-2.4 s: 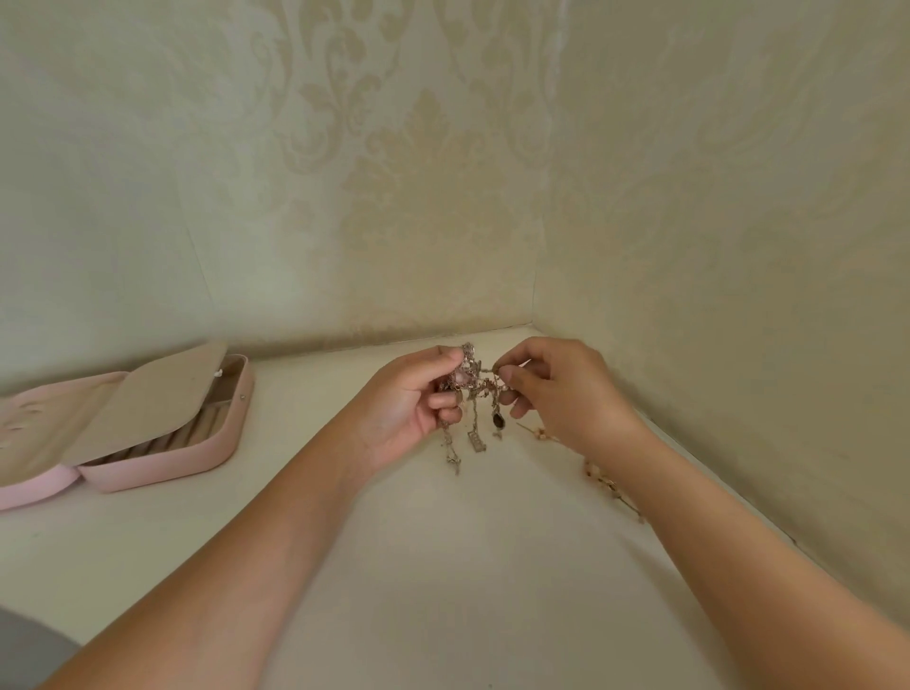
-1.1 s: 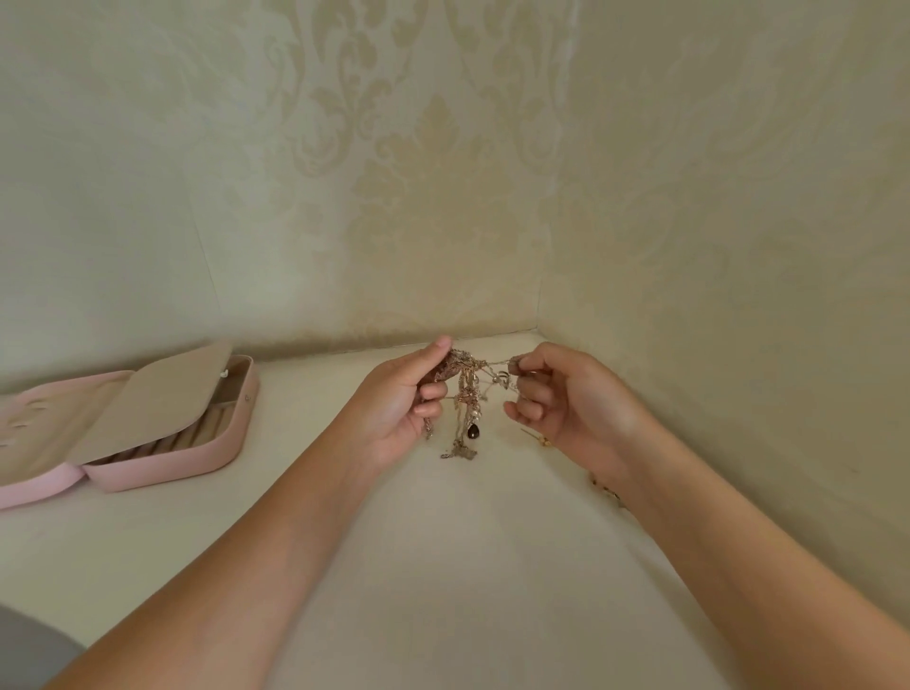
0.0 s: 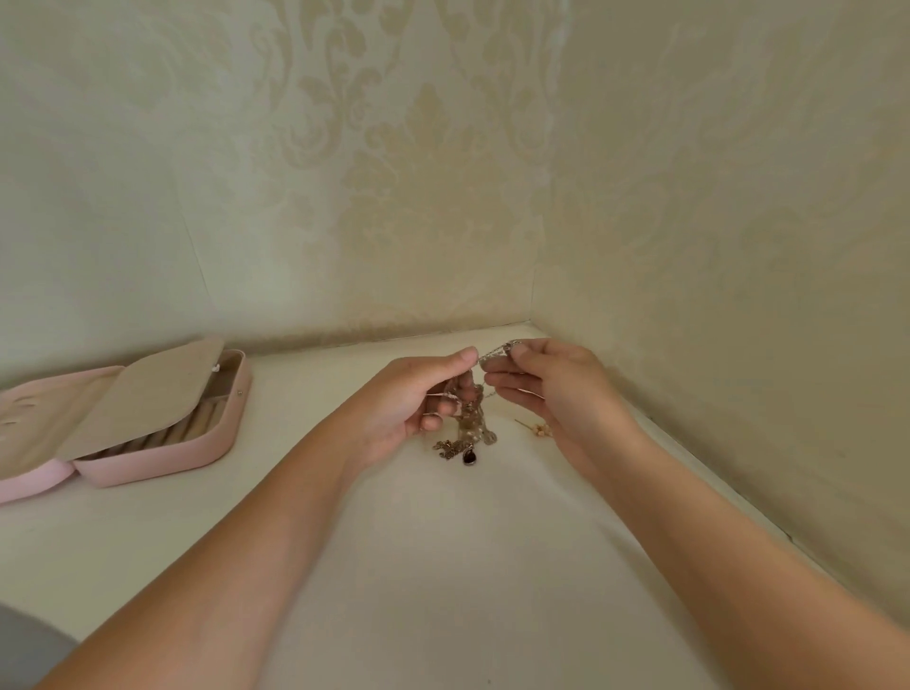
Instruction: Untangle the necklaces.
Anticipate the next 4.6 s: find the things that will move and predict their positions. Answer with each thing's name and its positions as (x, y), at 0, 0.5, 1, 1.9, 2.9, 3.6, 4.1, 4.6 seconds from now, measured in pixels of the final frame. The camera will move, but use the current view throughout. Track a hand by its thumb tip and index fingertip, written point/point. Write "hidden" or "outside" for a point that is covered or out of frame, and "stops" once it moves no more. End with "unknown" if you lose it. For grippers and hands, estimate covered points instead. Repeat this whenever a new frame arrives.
tangled bunch of necklaces: (469, 413) (467, 409) (454, 426) (478, 394) (465, 418) (490, 400) (499, 402) (458, 387)
left hand: (482, 356)/(471, 385) (479, 355)/(473, 377) (471, 358)/(457, 383) (457, 349)/(454, 367) (481, 363)/(461, 394) (479, 382)/(480, 380) (508, 379)/(490, 394) (461, 330)/(454, 357)
right hand: (514, 348)/(498, 351) (519, 340)/(510, 347) (454, 392)/(474, 402) (506, 357)/(508, 359) (464, 394)/(477, 400) (482, 361)/(496, 365) (492, 363)/(514, 381) (471, 373)/(471, 369)

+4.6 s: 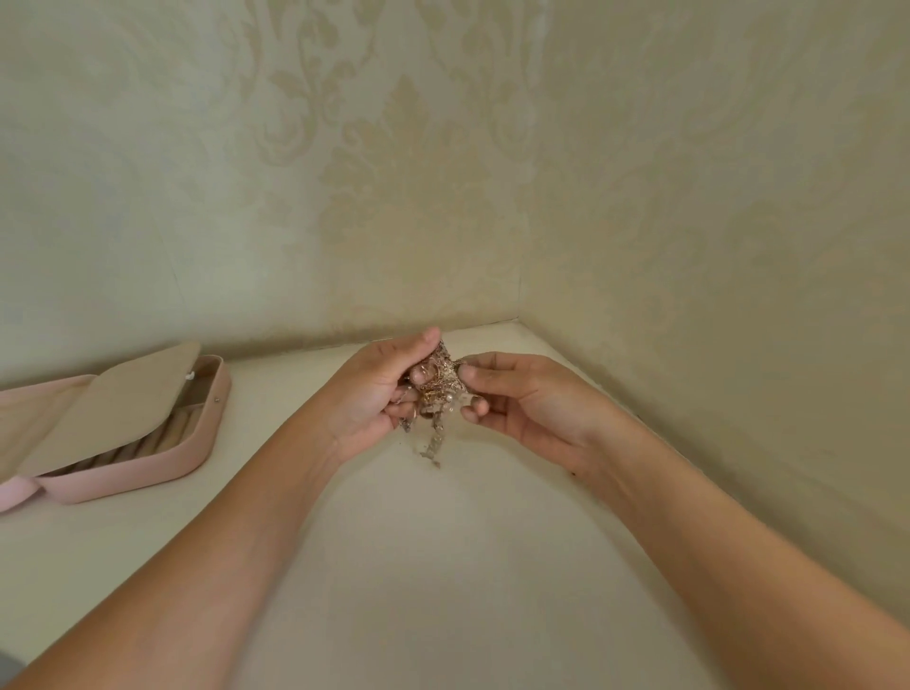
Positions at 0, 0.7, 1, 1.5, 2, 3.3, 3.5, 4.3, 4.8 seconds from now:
tangled bunch of necklaces: (439, 391) (464, 384) (471, 392) (455, 400) (444, 409) (467, 386) (459, 399) (459, 376) (458, 390)
left hand: (441, 333)/(434, 361) (473, 360)/(459, 377) (466, 383)/(453, 392) (459, 375)/(409, 372) (457, 373)/(409, 371) (447, 387)/(401, 375) (435, 409)/(412, 384) (429, 432)/(466, 356) (451, 431)/(487, 354)
right hand: (453, 376)/(452, 373) (493, 335)/(504, 327) (489, 356)/(496, 339) (474, 363)/(482, 372) (455, 389)/(466, 396) (477, 366)/(473, 365) (485, 409)/(471, 392) (508, 350)/(497, 358) (469, 386)/(467, 390)

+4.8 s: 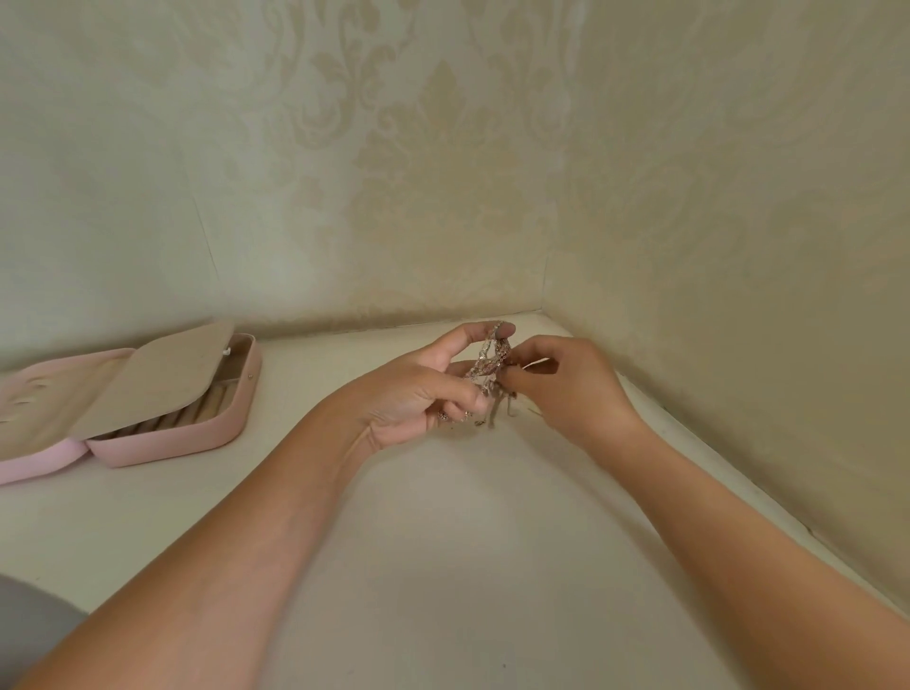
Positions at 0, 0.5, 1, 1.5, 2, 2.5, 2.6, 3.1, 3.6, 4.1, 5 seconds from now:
tangled bunch of necklaces: (489, 373) (489, 348) (494, 388) (505, 383) (494, 421) (501, 412) (501, 406) (500, 354) (530, 411) (506, 369) (499, 389)
left hand: (482, 412)/(519, 338) (446, 324)/(452, 328) (477, 373)/(492, 356) (493, 353)/(496, 371) (477, 327)/(475, 348) (514, 381)/(516, 383) (518, 370)/(528, 375) (464, 309)/(466, 329) (526, 406)/(549, 397) (492, 353)/(506, 348) (498, 340)/(497, 351)
right hand: (499, 370)/(498, 373) (510, 343)/(492, 348) (504, 365)/(488, 363) (501, 355)/(496, 358) (526, 361)/(509, 375) (517, 323)/(518, 335) (533, 312)/(538, 335) (581, 280)/(582, 345) (537, 283)/(492, 321) (578, 296)/(567, 305) (493, 362)/(492, 350)

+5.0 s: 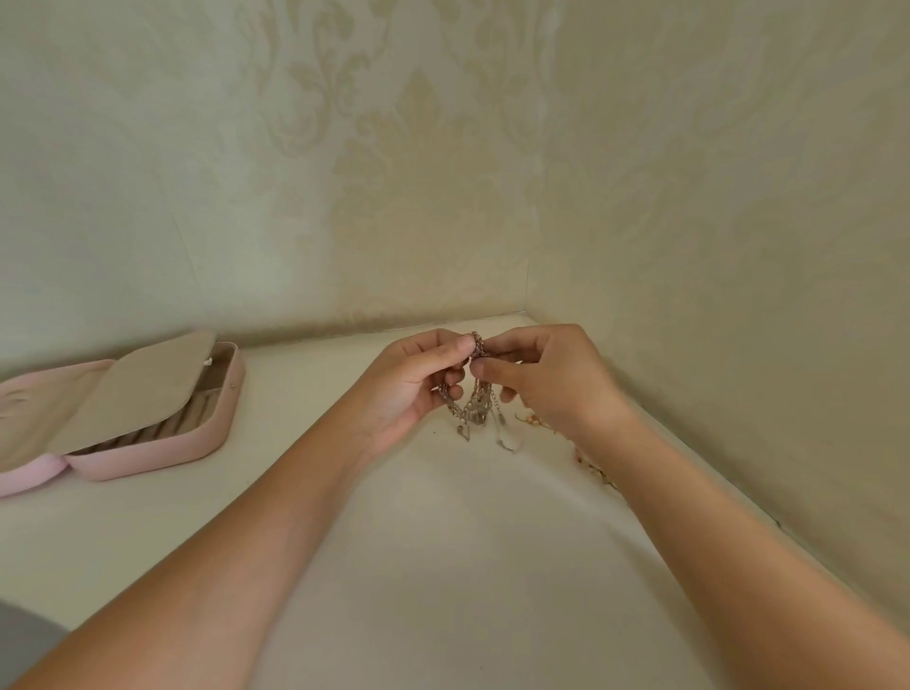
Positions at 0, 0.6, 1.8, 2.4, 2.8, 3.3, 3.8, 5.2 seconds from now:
tangled bunch of necklaces: (476, 394) (451, 370) (457, 412) (491, 391) (484, 386) (478, 398) (496, 431) (454, 381)
left hand: (475, 347)/(474, 357) (447, 315)/(442, 344) (470, 369)/(464, 376) (464, 334)/(474, 352) (485, 361)/(475, 375) (479, 386)/(472, 370) (478, 371)/(474, 369) (458, 358)/(464, 350)
right hand: (471, 368)/(469, 356) (469, 347)/(465, 349) (478, 364)/(474, 365) (477, 327)/(472, 347) (482, 326)/(470, 340) (476, 324)/(462, 342) (464, 354)/(434, 386) (471, 356)/(498, 345)

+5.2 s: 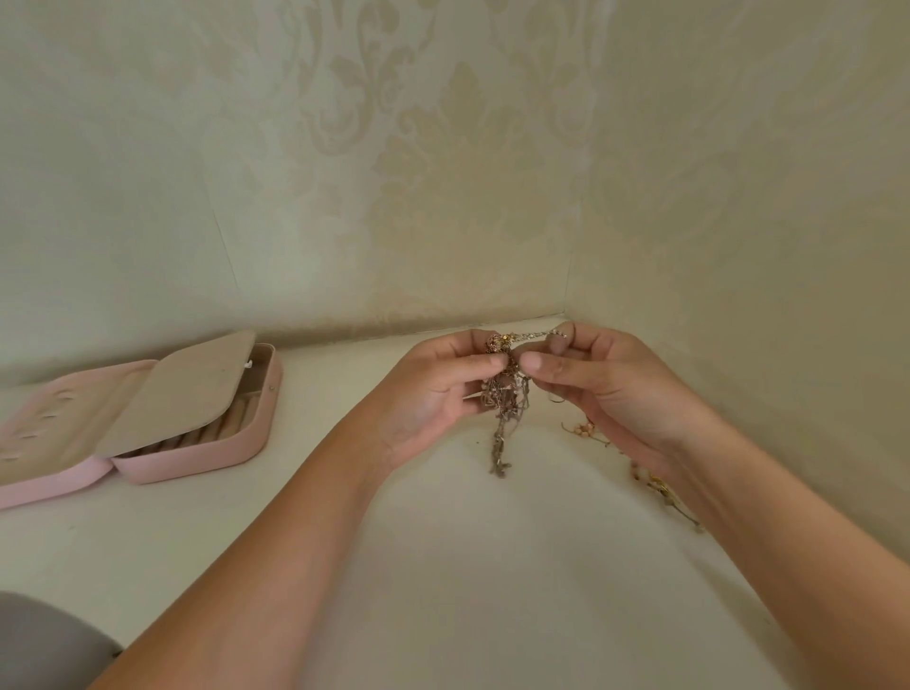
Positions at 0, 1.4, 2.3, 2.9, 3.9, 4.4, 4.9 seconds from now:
tangled bunch of necklaces: (506, 391) (465, 409) (497, 453) (469, 455) (467, 456) (476, 406) (464, 403)
left hand: (509, 366)/(516, 358) (490, 365)/(485, 356) (477, 443)/(488, 418) (459, 518)/(477, 467) (490, 429)/(498, 421) (434, 378)/(474, 383) (392, 378)/(459, 352)
right hand: (527, 365)/(555, 353) (527, 364)/(525, 364) (544, 487)/(555, 490) (500, 471)/(470, 464) (496, 449)/(468, 429) (492, 453)/(472, 438) (493, 462)/(469, 447)

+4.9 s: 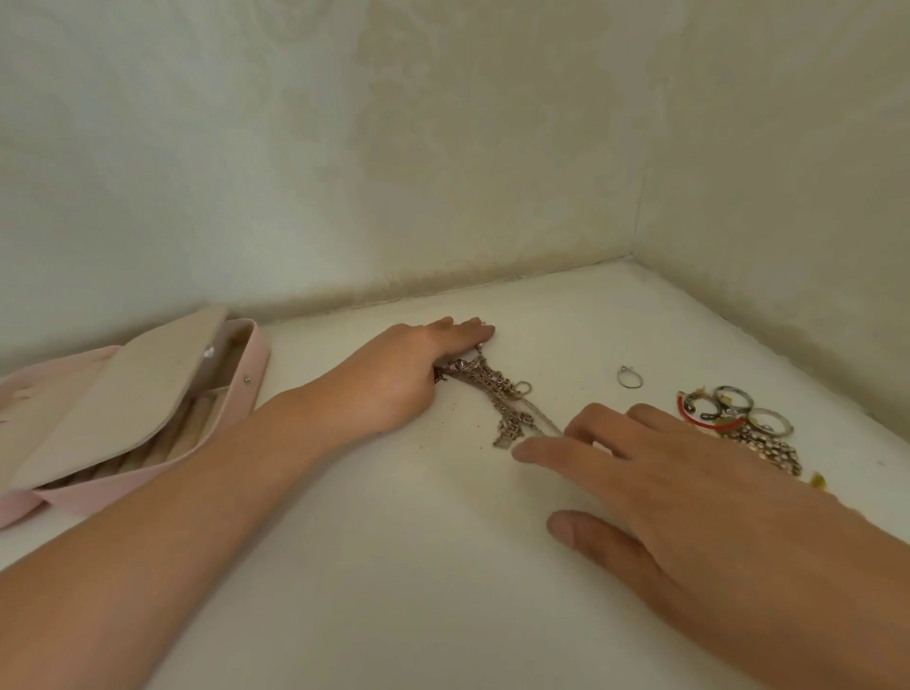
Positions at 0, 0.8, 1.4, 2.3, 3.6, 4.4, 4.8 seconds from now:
tangled bunch of necklaces: (498, 394) (528, 468) (466, 464) (511, 446) (540, 502) (563, 469) (554, 459)
left hand: (405, 356)/(491, 316) (525, 428)/(550, 371) (494, 439)/(492, 430) (444, 366)/(456, 361) (534, 435)/(532, 448) (558, 404)/(579, 419) (564, 386)/(567, 391)
right hand: (543, 508)/(505, 467) (542, 478)/(520, 465) (499, 503)/(477, 446) (536, 468)/(615, 513) (529, 488)/(548, 481) (582, 452)/(573, 414) (577, 437)/(573, 424)

